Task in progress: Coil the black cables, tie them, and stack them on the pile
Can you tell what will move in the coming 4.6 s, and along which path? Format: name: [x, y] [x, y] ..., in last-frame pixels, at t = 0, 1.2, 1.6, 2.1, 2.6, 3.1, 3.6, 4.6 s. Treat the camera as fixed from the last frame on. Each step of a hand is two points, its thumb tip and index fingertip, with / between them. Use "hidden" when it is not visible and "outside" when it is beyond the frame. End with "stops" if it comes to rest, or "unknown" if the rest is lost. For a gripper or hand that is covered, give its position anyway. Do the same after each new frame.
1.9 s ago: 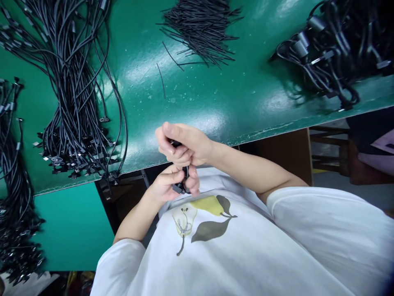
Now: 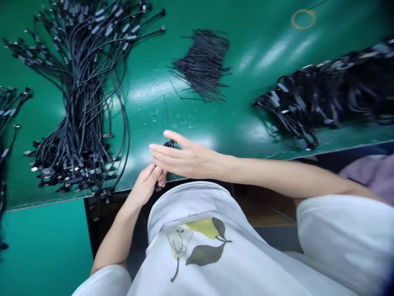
black cable: [165, 160] [156, 156] [165, 152] [169, 143] [171, 176] [174, 172] [165, 141] [152, 145]
black twist tie: hidden hidden [230, 36] [165, 142] hidden hidden hidden hidden
left hand: [162, 167]/[164, 175] [159, 157]/[160, 164] [166, 151]/[170, 153] [170, 147]/[172, 142] [179, 162]/[174, 171] [176, 167]/[177, 168] [166, 161]/[177, 160] [171, 160]/[169, 141]
right hand: [170, 167]/[157, 163] [220, 36]/[217, 41] [235, 30]/[228, 40] [185, 133]/[180, 136] [178, 169]/[178, 165] [179, 164]/[185, 164] [168, 148]/[177, 155] [162, 158]/[160, 139]

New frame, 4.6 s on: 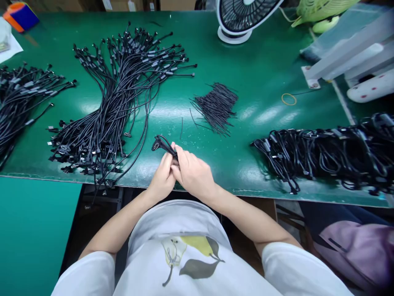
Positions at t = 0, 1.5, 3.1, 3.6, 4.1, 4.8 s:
black cable: hidden [144, 131] [141, 71] [156, 161] [182, 129] [167, 145]
left hand: [181, 166]/[182, 150] [141, 172]/[143, 161] [45, 186]/[47, 195] [128, 171]/[134, 170] [106, 166]/[110, 166] [128, 160]/[134, 166]
right hand: [173, 161]/[175, 147] [159, 149]/[149, 135] unknown

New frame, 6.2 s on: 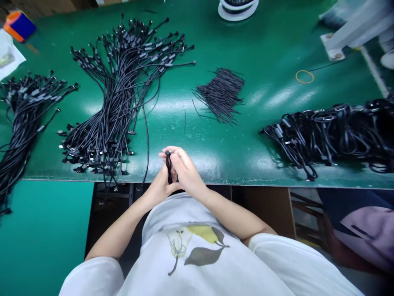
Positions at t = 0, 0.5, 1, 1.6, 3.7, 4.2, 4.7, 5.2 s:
black cable: [169, 167] [178, 178] [186, 175] [159, 150] [158, 148] [167, 152] [178, 164] [181, 183]
left hand: [187, 183]/[177, 158] [177, 173]/[188, 190] [186, 183]/[194, 185] [165, 151]/[170, 154] unknown
right hand: [172, 151]/[169, 158] [175, 137]/[172, 155] [183, 135]/[176, 152] [169, 169]/[166, 162] [162, 166]/[162, 162] [173, 157]/[172, 158] [178, 158]/[181, 152] [188, 178]/[194, 175]

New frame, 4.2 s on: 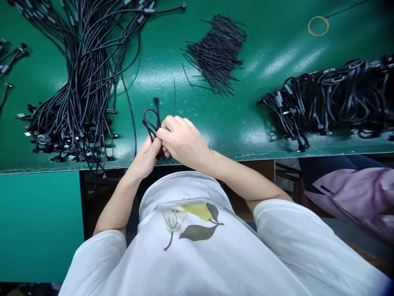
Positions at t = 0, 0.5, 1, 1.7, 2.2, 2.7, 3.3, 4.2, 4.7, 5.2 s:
black cable: [154, 132] [167, 145] [171, 165] [176, 161] [175, 135] [172, 141] [172, 154] [160, 122] [166, 121] [168, 136]
black twist tie: hidden hidden hidden hidden hidden hidden hidden [234, 59] [160, 124] [163, 127]
left hand: [160, 136]/[163, 138] [168, 146]/[174, 151] [176, 159]/[177, 169] [177, 153]/[178, 167] [171, 143]/[172, 153] [170, 144]/[175, 151] [173, 148]/[177, 161] [162, 122]/[164, 133] [168, 125]/[172, 127] [170, 137]/[170, 141]
right hand: [161, 137]/[160, 139] [166, 138]/[170, 130] [179, 159]/[186, 155] [181, 154]/[185, 151] [177, 133]/[174, 125] [182, 130]/[168, 126] [178, 149]/[180, 149] [241, 53]/[236, 59] [173, 131]/[172, 135] [167, 146]/[168, 142]

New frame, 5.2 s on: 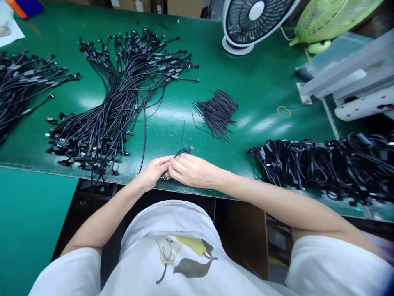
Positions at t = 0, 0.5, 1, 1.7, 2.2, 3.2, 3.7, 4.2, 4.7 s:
black cable: [175, 163] [175, 166] [176, 158] [180, 151] [182, 154] [179, 156] [184, 152] [186, 157] [212, 152]
black twist tie: [172, 154] [174, 157] [176, 160] [179, 155] hidden hidden hidden hidden hidden
left hand: [177, 163]/[176, 167] [175, 159]/[174, 170] [170, 169]/[180, 170] [179, 171]/[180, 155] [178, 166]/[182, 154] [180, 160]/[182, 142] [188, 162]/[185, 136] [186, 161]/[189, 146] [182, 168]/[180, 145]
right hand: [174, 171]/[174, 167] [176, 168]/[179, 172] [179, 156]/[180, 163] [181, 156]/[183, 164] [178, 160]/[181, 154] [178, 164]/[177, 149] [183, 160]/[184, 143] [189, 163]/[186, 149] [216, 158]/[219, 157]

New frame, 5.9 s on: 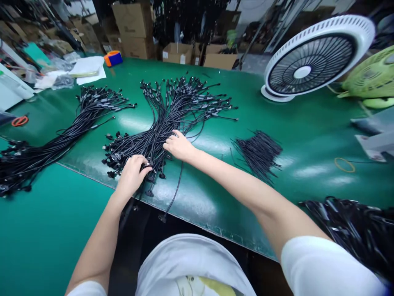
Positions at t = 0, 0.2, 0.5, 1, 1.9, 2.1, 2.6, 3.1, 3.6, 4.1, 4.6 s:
black cable: [161, 152] [159, 162] [178, 149] [165, 139] [211, 169] [210, 164] [210, 163] [220, 193] [225, 197] [231, 208] [228, 205]
left hand: [151, 168]/[148, 163] [156, 177]/[156, 168] [147, 195]/[152, 203] [73, 193]/[77, 201] [168, 174]/[174, 180] [172, 176]/[178, 171] [169, 167]/[176, 168] [218, 200]/[216, 202] [221, 199]/[213, 214] [232, 216]/[225, 214] [225, 203]/[230, 222]
right hand: [166, 147]/[166, 149] [161, 159]/[163, 159] [195, 105]/[192, 115] [245, 99]/[242, 94] [254, 182]/[246, 174] [266, 186]/[252, 177] [267, 183]/[255, 173] [228, 210]/[224, 212] [243, 181]/[228, 187] [253, 181]/[224, 180] [251, 175]/[225, 187]

